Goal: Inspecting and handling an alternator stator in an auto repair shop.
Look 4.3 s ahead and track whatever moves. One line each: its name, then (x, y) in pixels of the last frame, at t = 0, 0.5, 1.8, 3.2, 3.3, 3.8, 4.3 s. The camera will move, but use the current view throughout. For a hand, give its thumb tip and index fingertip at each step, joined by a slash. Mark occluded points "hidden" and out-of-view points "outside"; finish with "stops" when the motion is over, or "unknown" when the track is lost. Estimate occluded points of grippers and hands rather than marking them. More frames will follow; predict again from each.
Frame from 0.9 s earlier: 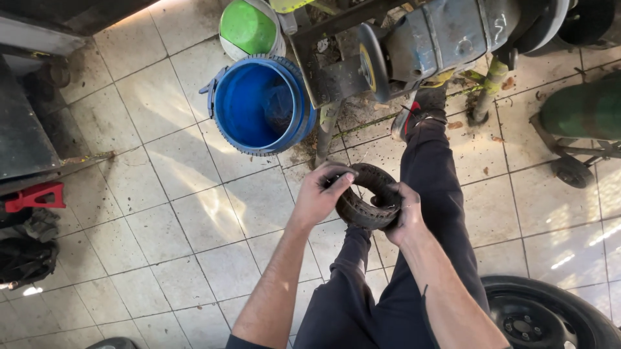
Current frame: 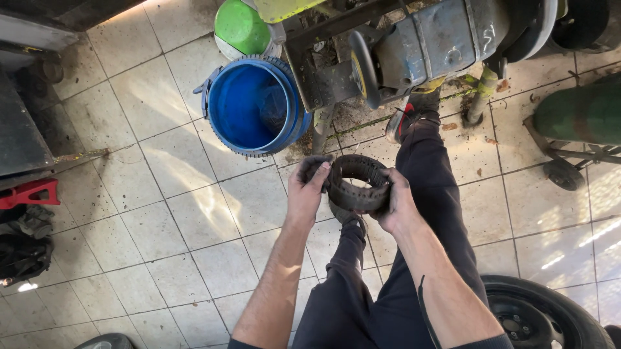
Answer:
left hand: (328, 163)/(324, 160) (345, 169)/(332, 171) (319, 170)/(332, 179) (351, 179)/(348, 178) (358, 184)/(349, 177) (356, 177)/(351, 175) (332, 166)/(355, 163)
right hand: (382, 169)/(374, 176) (382, 160)/(377, 172) (399, 147)/(374, 165) (385, 171)/(380, 176) (384, 171)/(382, 178) (380, 172)/(379, 180) (392, 163)/(376, 178)

